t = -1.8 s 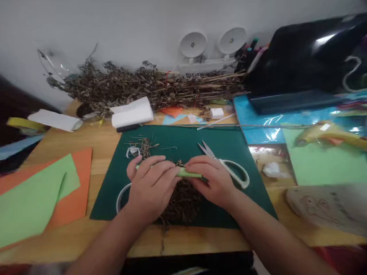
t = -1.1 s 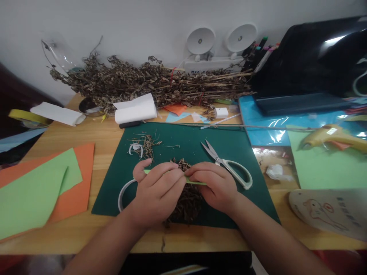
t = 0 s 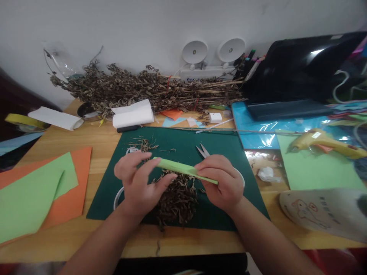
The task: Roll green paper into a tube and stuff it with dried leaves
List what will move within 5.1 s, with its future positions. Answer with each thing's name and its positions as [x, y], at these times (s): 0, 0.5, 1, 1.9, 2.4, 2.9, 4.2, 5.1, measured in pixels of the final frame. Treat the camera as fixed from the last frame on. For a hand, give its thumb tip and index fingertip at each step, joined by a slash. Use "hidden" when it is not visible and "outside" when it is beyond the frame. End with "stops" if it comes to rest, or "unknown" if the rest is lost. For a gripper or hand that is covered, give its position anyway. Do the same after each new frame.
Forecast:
rolled green paper tube: [181, 169] [163, 168] [152, 178] [155, 174] [151, 173] [146, 191] [199, 198] [168, 186]
left hand: [171, 172]/[160, 161] [166, 183]/[178, 160] [174, 186]/[173, 174] [169, 184]/[169, 170] [161, 178]/[162, 169] [177, 200]/[180, 186] [183, 196]/[185, 182] unknown
right hand: [200, 175]/[196, 177] [188, 191]/[182, 191] [182, 188]/[177, 168] [183, 187]/[179, 175] [185, 182]/[183, 173] [186, 191]/[181, 182] [183, 202]/[176, 176] [168, 206]/[168, 195]

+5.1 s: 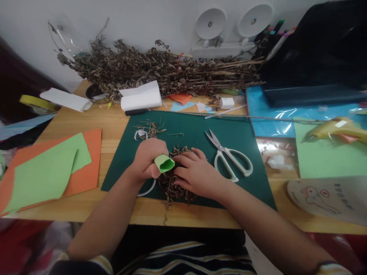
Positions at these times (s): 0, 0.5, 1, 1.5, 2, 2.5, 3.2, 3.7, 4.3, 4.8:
rolled green paper tube: [177, 163] [163, 158] [183, 158] [169, 142] [171, 144] [178, 145] [172, 164] [160, 156] [153, 142] [165, 150]
small clump of dried leaves: hidden hidden hidden [187, 150] [191, 152] [191, 156] [201, 155] [202, 133] [175, 103] [182, 132]
right hand: [175, 184]/[175, 175] [188, 158]/[181, 152] [191, 155]/[192, 153] [192, 155]/[189, 155] [195, 154]/[193, 151] [190, 160]/[185, 158] [205, 158]/[205, 155] [208, 139]/[210, 137] [182, 103]/[188, 101] [186, 128]/[184, 135]

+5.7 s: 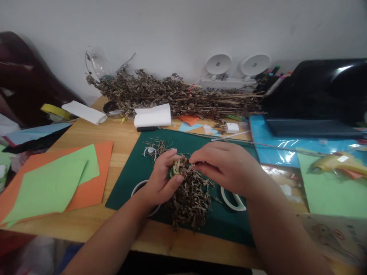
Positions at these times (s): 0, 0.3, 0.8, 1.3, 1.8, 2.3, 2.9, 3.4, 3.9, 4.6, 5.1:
rolled green paper tube: [174, 170] [177, 172] [176, 173] [175, 174] [174, 177] [170, 177] [171, 181] [172, 178] [176, 174] stops
small clump of dried leaves: [184, 164] [186, 167] [186, 167] [177, 168] [179, 171] [178, 168] [172, 163] [175, 168] [177, 173] hidden hidden
left hand: [179, 180]/[173, 153] [181, 179]/[184, 163] [179, 178]/[180, 163] [181, 178]/[177, 156] [182, 182]/[171, 165] [181, 179]/[180, 171] [169, 172]/[168, 159] [172, 170]/[174, 168] [176, 182]/[181, 166] [180, 185]/[187, 176] [178, 183]/[187, 171]
right hand: [194, 165]/[190, 168] [193, 165]/[187, 166] [191, 166]/[183, 166] [186, 167]/[175, 169] [185, 167]/[177, 172] [186, 167]/[175, 164] [173, 170]/[176, 170] [176, 166]/[175, 169] [183, 171]/[181, 180] [184, 176]/[183, 179] [184, 190]/[180, 185]

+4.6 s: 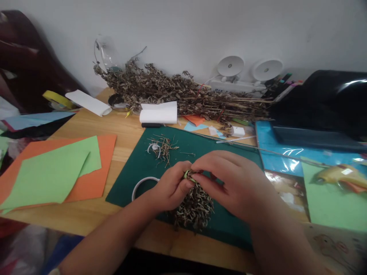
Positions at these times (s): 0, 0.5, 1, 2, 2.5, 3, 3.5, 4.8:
rolled green paper tube: [188, 176] [187, 175] [187, 175] [180, 171] [180, 167] [180, 171] [179, 171] [180, 175]
larger clump of dried leaves: hidden hidden hidden hidden [207, 173] [191, 158] [187, 158] [179, 165]
left hand: [191, 184]/[197, 176] [189, 183]/[197, 171] [189, 184]/[195, 173] [196, 176]/[185, 176] [194, 173]/[183, 174] [197, 176]/[196, 168] [196, 176]/[198, 165] [194, 177]/[195, 176]
right hand: [196, 175]/[194, 179] [196, 191]/[190, 185] [202, 186]/[192, 185] [193, 200]/[190, 188] [214, 171]/[211, 168] [198, 157]/[199, 149] [188, 158]/[191, 149] [185, 178]/[186, 176]

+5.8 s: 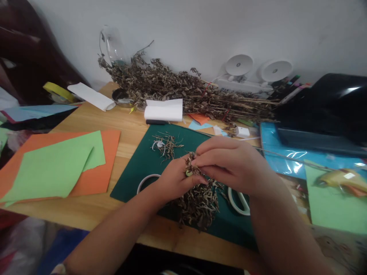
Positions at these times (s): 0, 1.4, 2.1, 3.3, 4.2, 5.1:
larger clump of dried leaves: [191, 163] [191, 164] [192, 168] [195, 166] [196, 166] [198, 166]
left hand: [208, 179]/[207, 170] [207, 177]/[206, 168] [208, 180]/[200, 173] [210, 179]/[204, 177] [211, 181]/[200, 176] [211, 182]/[200, 178]
right hand: [201, 166]/[195, 171] [202, 172]/[201, 174] [199, 163]/[198, 172] [207, 165]/[197, 171] [206, 162]/[203, 169] [203, 170]/[195, 164]

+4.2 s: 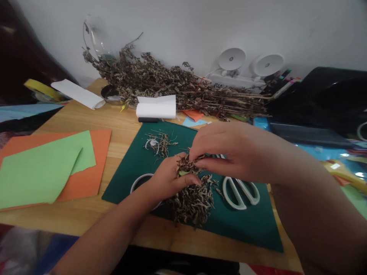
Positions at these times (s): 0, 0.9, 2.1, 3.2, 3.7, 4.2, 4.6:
left hand: [204, 179]/[194, 174] [203, 180]/[193, 176] [200, 175]/[185, 176] [202, 182]/[189, 174] [202, 176]/[185, 175] stops
right hand: [197, 160]/[194, 168] [195, 169]/[186, 163] [193, 185]/[193, 183] [207, 180]/[200, 184] [201, 179]/[192, 175] [200, 182]/[191, 176] [184, 189]/[193, 182]

